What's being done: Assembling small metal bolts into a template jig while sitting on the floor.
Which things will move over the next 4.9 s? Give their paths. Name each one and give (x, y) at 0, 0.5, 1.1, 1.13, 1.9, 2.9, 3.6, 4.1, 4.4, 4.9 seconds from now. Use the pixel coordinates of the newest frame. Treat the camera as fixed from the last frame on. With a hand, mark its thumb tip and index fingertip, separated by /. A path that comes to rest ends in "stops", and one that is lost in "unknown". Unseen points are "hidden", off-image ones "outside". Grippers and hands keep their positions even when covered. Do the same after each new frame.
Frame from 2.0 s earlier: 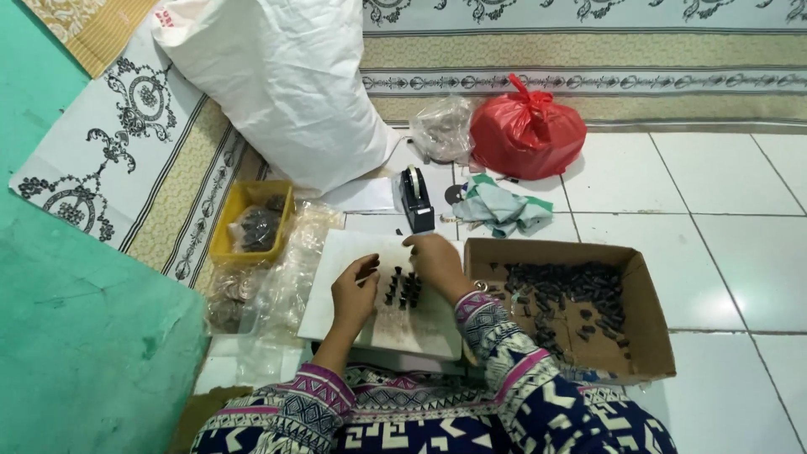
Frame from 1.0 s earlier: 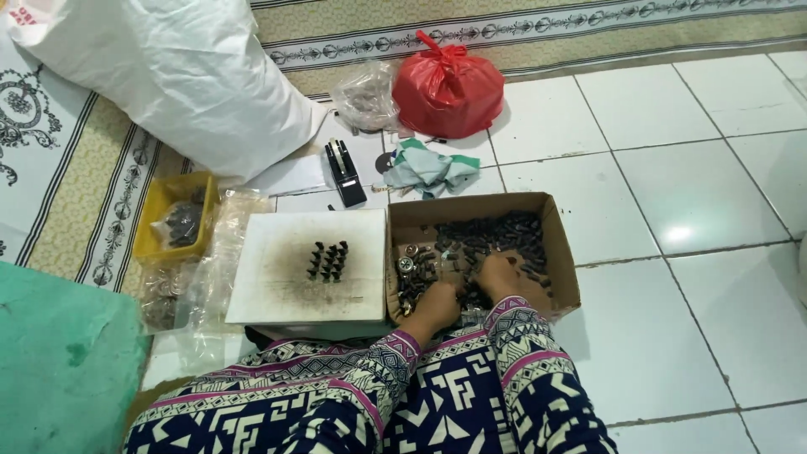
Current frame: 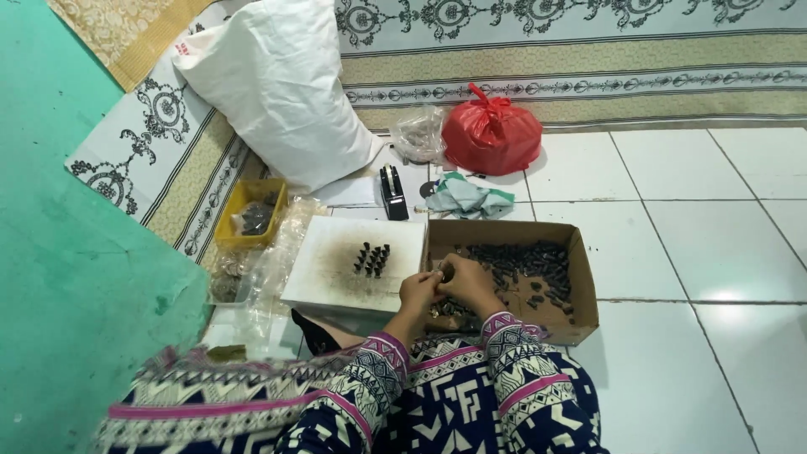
small black bolt: (439, 272) (441, 271) (428, 275) (428, 277) (380, 255) (361, 256) (368, 248) (379, 256) stops
left hand: (441, 274)/(436, 275) (435, 274)/(432, 275) (422, 282)/(419, 276) (418, 280)/(416, 275) (372, 259)/(371, 254) (351, 258)/(350, 253) (351, 240)/(355, 227) (367, 233)/(370, 222) (473, 258)/(477, 248) (507, 292)/(510, 284)
right hand: (434, 287)/(444, 273) (443, 274)/(446, 268) (428, 274)/(431, 272) (426, 274)/(429, 272) (373, 249)/(377, 249) (354, 249)/(356, 247) (370, 242)/(368, 239) (395, 238)/(391, 234) (503, 268)/(503, 262) (521, 300)/(525, 307)

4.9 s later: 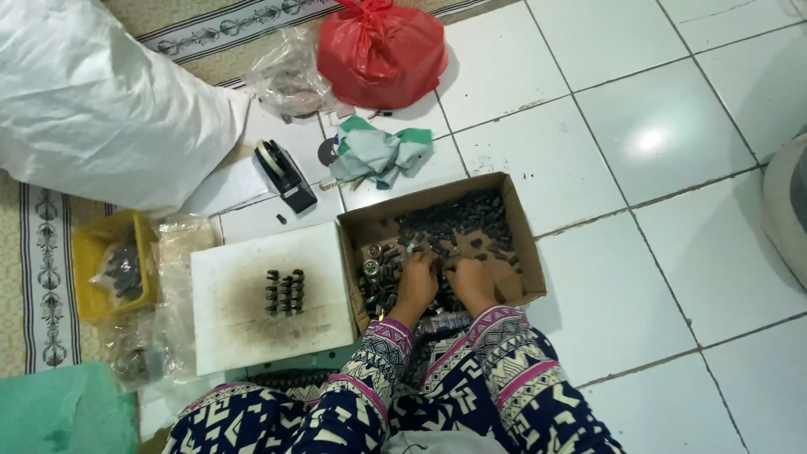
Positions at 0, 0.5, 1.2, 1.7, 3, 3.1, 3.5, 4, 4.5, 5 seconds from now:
small black bolt: hidden (429, 264) (291, 332) (278, 319) (270, 318) (270, 317) (272, 315) (259, 311) (270, 305) (267, 309)
left hand: (433, 269)/(435, 256) (420, 280)/(425, 258) (261, 354)/(259, 345) (267, 337)/(266, 327) (259, 330)/(260, 322) (258, 330)/(258, 321) (260, 328)/(258, 319) (234, 331)/(228, 320) (248, 329)/(238, 314) (258, 328)/(255, 314)
right hand: (449, 273)/(455, 276) (436, 274)/(435, 261) (274, 346)/(281, 337) (253, 334)/(256, 326) (240, 335)/(242, 329) (240, 332)/(243, 325) (244, 327)/(249, 320) (249, 316)/(249, 309) (260, 315)/(257, 309) (343, 270)/(343, 261)

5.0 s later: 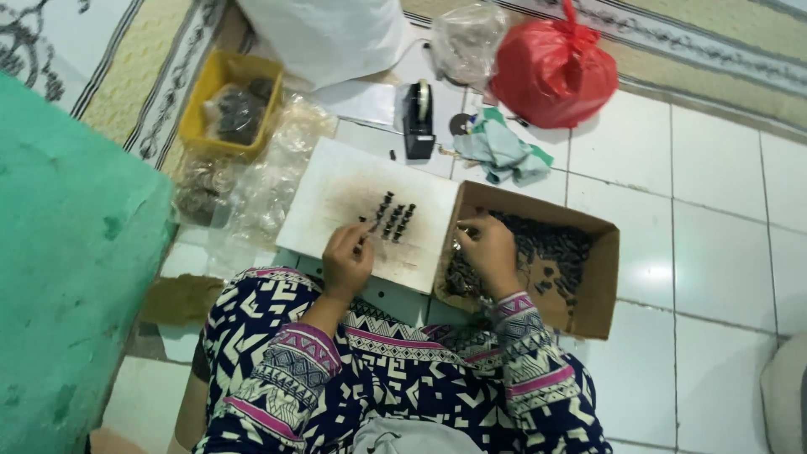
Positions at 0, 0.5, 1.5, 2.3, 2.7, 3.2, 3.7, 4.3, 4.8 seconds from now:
small black bolt: hidden hidden (485, 270) (445, 292) (420, 274) (372, 278) (350, 224) (350, 216) (357, 222)
left hand: (363, 237)/(374, 224) (485, 292)/(490, 284) (494, 272)/(485, 266) (445, 298)/(450, 291) (415, 284)/(415, 277) (361, 285)/(366, 279) (336, 230)/(334, 221) (328, 219)/(334, 203) (330, 222)/(329, 207)
right hand: (460, 233)/(461, 226) (506, 296)/(509, 293) (492, 279)/(503, 265) (454, 297)/(453, 295) (426, 283)/(426, 276) (371, 281)/(374, 278) (349, 228)/(350, 224) (350, 215)/(352, 214) (375, 215)/(378, 207)

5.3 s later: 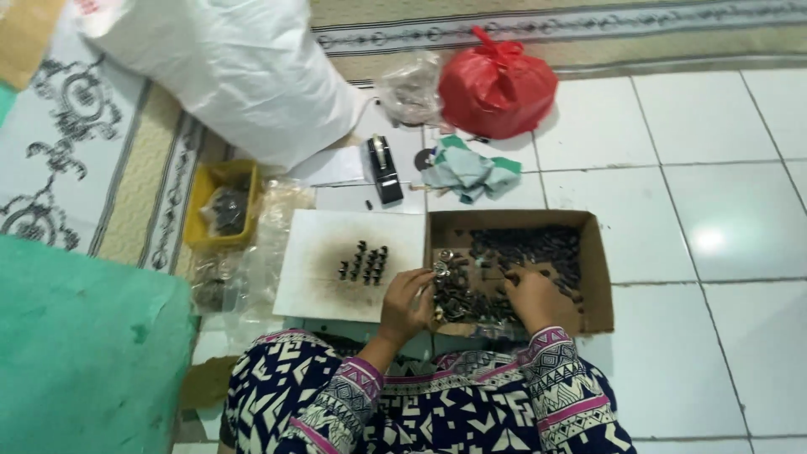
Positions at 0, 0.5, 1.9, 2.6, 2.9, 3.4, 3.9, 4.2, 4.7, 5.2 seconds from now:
small black bolt: hidden hidden hidden (484, 292) (471, 305) (444, 337) (428, 342) (409, 342) (374, 317) (337, 257)
left hand: (433, 284)/(437, 273) (494, 296)/(499, 284) (485, 314)/(484, 301) (481, 308)/(478, 290) (471, 316)/(465, 298) (443, 346)/(439, 332) (428, 349)/(423, 333) (409, 351)/(405, 337) (375, 328)/(374, 315) (336, 265)/(335, 254)
right hand: (504, 282)/(510, 279) (521, 290)/(521, 298) (500, 308)/(498, 301) (493, 295)/(492, 290) (470, 311)/(472, 303) (447, 338)/(447, 337) (431, 337)/(428, 338) (412, 340)/(415, 341) (380, 316)/(383, 313) (342, 260)/(345, 255)

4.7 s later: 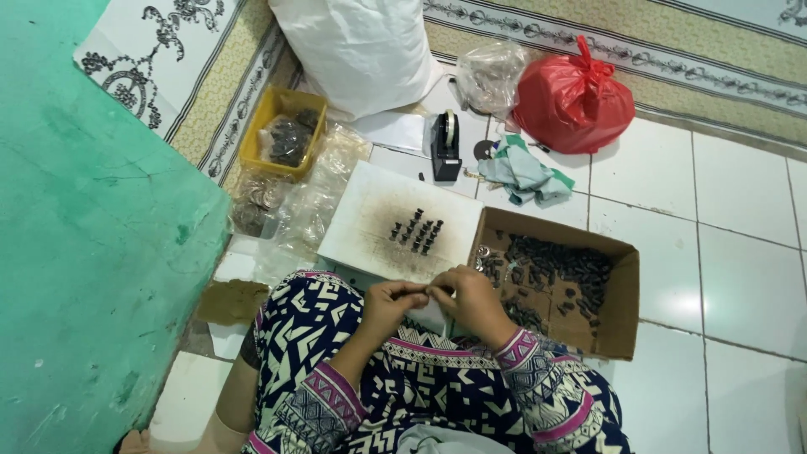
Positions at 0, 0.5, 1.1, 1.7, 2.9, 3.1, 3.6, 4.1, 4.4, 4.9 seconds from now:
small black bolt: (427, 290) (406, 227) (399, 211) (404, 215) (402, 223) stops
small black bolt: hidden hidden hidden hidden hidden hidden (528, 297) (517, 314) (499, 321) (495, 323)
left hand: (423, 301)/(424, 288) (399, 230)/(402, 220) (392, 211)/(394, 203) (386, 209)/(395, 198) (515, 310)/(519, 303) (513, 307)/(513, 300) (518, 307)/(519, 296) (503, 320)/(505, 311) (487, 328)/(489, 318) (480, 327)/(481, 315)
right hand: (435, 290)/(437, 288) (408, 228)/(410, 224) (402, 210)/(401, 206) (408, 214)/(405, 212) (534, 317)/(537, 321) (523, 316)/(527, 317) (523, 309)/(520, 306) (506, 317)/(506, 313) (491, 322)/(490, 319) (488, 323)/(486, 320)

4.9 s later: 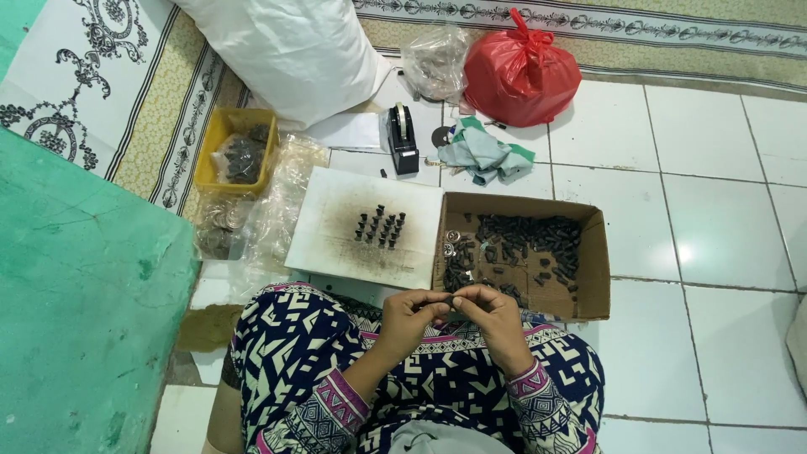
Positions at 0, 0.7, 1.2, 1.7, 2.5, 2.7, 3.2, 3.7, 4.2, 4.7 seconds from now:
small black bolt: (451, 300) (448, 299) (436, 291) (415, 289) (375, 232) (366, 211) stops
left hand: (445, 306)/(445, 294) (442, 308)/(443, 296) (425, 297)/(428, 289) (405, 291)/(408, 283) (357, 225)/(355, 215) (332, 201)/(333, 188) (338, 194)/(341, 179) (337, 200)/(341, 185) (453, 257)/(458, 249) (467, 267)/(470, 265)
right hand: (450, 301)/(448, 298) (449, 305)/(447, 301) (435, 293)/(435, 288) (409, 287)/(411, 286) (369, 227)/(370, 222) (364, 203)/(364, 197) (362, 200)/(361, 197) (390, 193)/(388, 188) (505, 285)/(507, 281) (493, 282)/(489, 274)

